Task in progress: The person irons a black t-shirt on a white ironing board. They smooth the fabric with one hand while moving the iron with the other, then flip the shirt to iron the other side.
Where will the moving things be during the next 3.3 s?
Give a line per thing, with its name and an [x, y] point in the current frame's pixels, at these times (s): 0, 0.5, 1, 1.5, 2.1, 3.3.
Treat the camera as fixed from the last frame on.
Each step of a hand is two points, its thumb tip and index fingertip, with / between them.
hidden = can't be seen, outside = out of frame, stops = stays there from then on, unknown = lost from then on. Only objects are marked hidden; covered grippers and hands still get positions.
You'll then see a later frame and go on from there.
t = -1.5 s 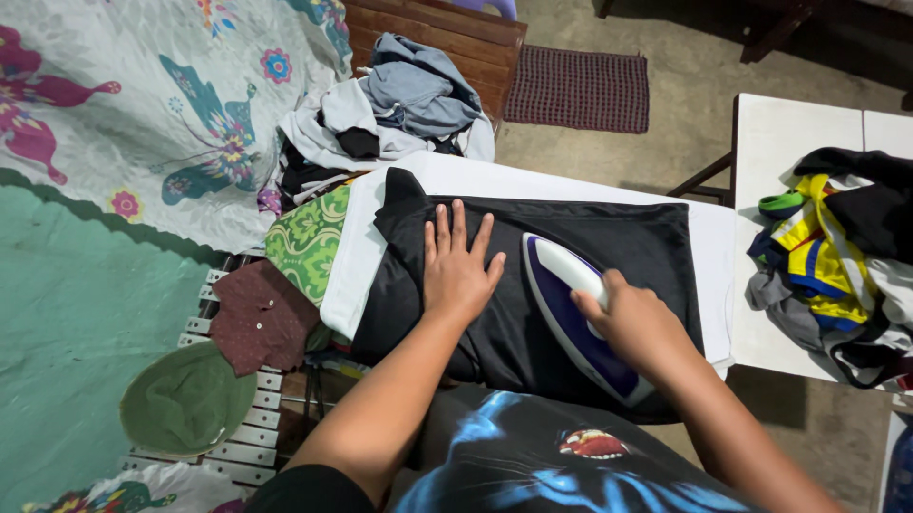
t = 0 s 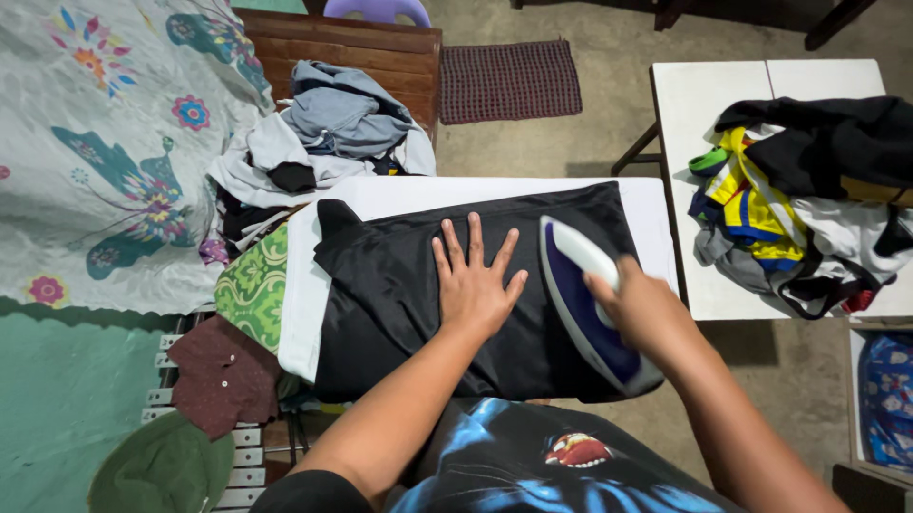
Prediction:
purple and white iron: [593, 304] [595, 292] [603, 245] [607, 267] [602, 291] [635, 274]
left hand: [524, 275]/[514, 228] [542, 257]/[534, 213] [552, 265]/[548, 215] [552, 262]/[549, 212] [537, 252]/[528, 207] [522, 256]/[518, 242]
right hand: [586, 279]/[617, 292] [588, 262]/[620, 266] [595, 210]/[621, 225] [602, 236]/[627, 250] [594, 263]/[628, 268] [636, 236]/[657, 249]

